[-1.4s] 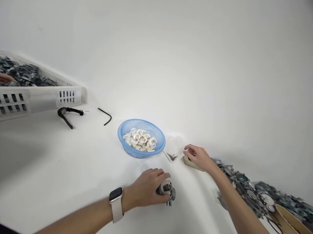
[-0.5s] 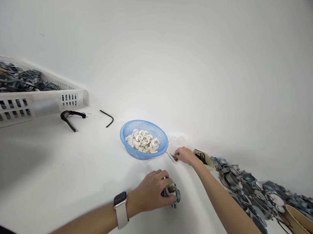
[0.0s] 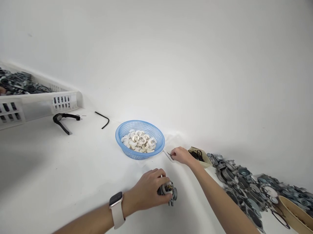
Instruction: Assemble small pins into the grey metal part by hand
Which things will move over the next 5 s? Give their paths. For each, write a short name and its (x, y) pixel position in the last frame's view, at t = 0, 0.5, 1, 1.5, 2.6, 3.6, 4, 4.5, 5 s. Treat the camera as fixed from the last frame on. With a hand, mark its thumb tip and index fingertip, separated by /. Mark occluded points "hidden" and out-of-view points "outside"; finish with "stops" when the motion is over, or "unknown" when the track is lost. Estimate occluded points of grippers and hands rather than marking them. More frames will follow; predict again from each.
left hand: (169, 196)/(170, 186) (170, 196)/(171, 185) (170, 197)/(170, 186) (169, 194)/(172, 184) (171, 192)/(173, 181) (170, 192)/(172, 182) (170, 199)/(172, 181) (172, 200)/(176, 182) (173, 201)/(176, 182)
right hand: (171, 157)/(171, 154) (170, 156)/(170, 153) (169, 151)/(170, 149) (176, 177)/(176, 176) (176, 177)/(174, 179) (179, 174)/(172, 180) (180, 174)/(175, 184) (181, 199)/(178, 183) (179, 197)/(177, 182)

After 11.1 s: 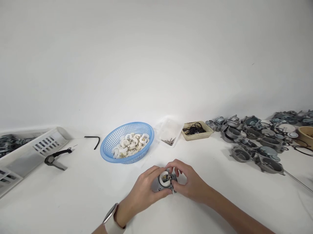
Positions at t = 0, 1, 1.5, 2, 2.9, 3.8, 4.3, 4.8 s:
left hand: (171, 191)/(170, 171) (172, 192)/(171, 171) (172, 191)/(171, 171) (171, 191)/(170, 172) (172, 193)/(171, 173) (172, 199)/(170, 177) stops
right hand: (176, 182)/(166, 172) (176, 181)/(166, 172) (176, 181)/(166, 172) (176, 184)/(166, 173) (175, 186)/(165, 174) (176, 190)/(165, 181) stops

